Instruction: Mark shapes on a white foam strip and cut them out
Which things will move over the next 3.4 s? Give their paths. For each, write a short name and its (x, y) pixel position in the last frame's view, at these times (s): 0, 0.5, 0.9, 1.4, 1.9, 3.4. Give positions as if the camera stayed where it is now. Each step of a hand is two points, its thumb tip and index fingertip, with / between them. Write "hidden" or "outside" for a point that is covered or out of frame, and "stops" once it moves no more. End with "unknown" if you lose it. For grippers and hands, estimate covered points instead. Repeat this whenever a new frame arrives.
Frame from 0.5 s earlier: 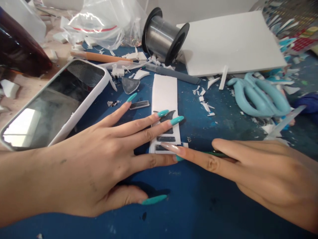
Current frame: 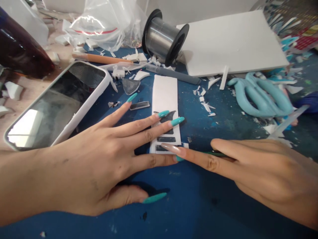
green craft knife: (214, 153) (217, 155) (217, 155) (217, 156) (215, 156) (220, 155)
left hand: (144, 190)/(176, 156) (145, 187)/(176, 155) (146, 184)/(175, 155) (150, 193)/(175, 157) (148, 191)/(176, 156) (151, 191)/(177, 154)
right hand: (233, 155)/(194, 149) (234, 153)/(175, 151) (231, 154)/(175, 150) (229, 154)/(175, 152) (234, 157)/(186, 145) (221, 162)/(185, 146)

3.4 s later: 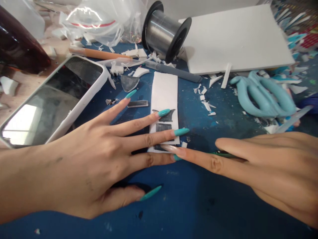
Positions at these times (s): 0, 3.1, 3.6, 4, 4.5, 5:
white foam strip: (164, 109) (164, 109) (164, 109) (182, 109) (180, 110) (184, 111)
green craft knife: (219, 155) (269, 107) (209, 104) (194, 109) (202, 113) (210, 122)
left hand: (148, 190)/(175, 154) (145, 187)/(180, 150) (144, 189)/(188, 154) unknown
right hand: (219, 161)/(183, 145) (274, 113)/(242, 67) (199, 107)/(201, 42) (197, 111)/(188, 86) (209, 114)/(195, 76) (207, 118)/(190, 80)

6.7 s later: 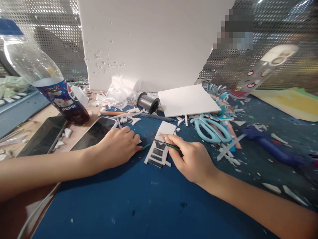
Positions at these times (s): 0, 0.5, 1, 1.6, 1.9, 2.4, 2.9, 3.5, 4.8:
green craft knife: (169, 145) (168, 145) (168, 143) (170, 138) (170, 139) (171, 136) (181, 133) (170, 137) (191, 176)
left hand: (133, 150)/(135, 140) (143, 135)/(145, 127) unknown
right hand: (172, 144)/(162, 139) (171, 145)/(163, 143) (171, 144)/(162, 140) (172, 139)/(167, 124) (172, 139)/(166, 125) (173, 138)/(168, 126) (179, 132)/(172, 133) (173, 141)/(166, 126) (193, 175)/(167, 181)

